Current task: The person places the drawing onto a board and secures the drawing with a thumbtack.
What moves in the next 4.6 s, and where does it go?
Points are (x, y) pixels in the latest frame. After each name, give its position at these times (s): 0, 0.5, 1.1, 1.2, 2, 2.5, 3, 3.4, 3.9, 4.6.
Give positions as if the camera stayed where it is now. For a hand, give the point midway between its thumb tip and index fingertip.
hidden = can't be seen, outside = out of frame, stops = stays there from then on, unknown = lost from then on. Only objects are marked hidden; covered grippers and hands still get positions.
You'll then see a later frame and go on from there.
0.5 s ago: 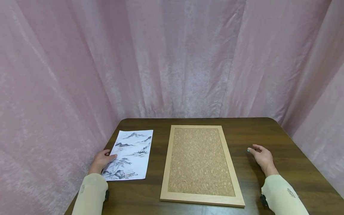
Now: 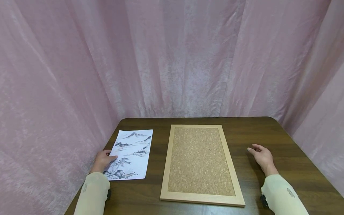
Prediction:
ink landscape drawing on white paper: (130, 153) (129, 154) (131, 153) (131, 153) (136, 140) (146, 132) (159, 130) stops
small light blue thumbtack: (248, 150) (248, 150) (248, 150) (248, 150) (248, 150) (248, 150) (248, 149) (243, 152) (234, 138) (212, 133)
left hand: (112, 153) (113, 154) (110, 153) (110, 152) (117, 141) (126, 134) (139, 133) stops
right hand: (248, 147) (248, 147) (248, 148) (247, 148) (247, 149) (247, 148) (247, 149) (241, 151) (233, 138) (211, 132)

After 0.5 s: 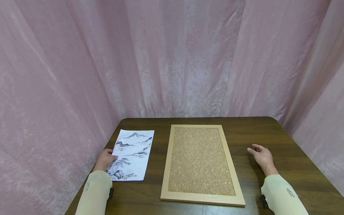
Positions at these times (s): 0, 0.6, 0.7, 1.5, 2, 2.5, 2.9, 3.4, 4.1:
ink landscape drawing on white paper: (130, 153) (131, 153) (131, 153) (137, 140) (146, 132) (159, 130) stops
small light blue thumbtack: (248, 150) (248, 150) (248, 150) (248, 150) (248, 149) (248, 149) (243, 152) (234, 138) (213, 132)
left hand: (113, 154) (111, 153) (110, 151) (118, 141) (126, 134) (139, 132) stops
right hand: (248, 147) (248, 148) (247, 148) (247, 148) (247, 148) (247, 148) (242, 151) (233, 138) (211, 132)

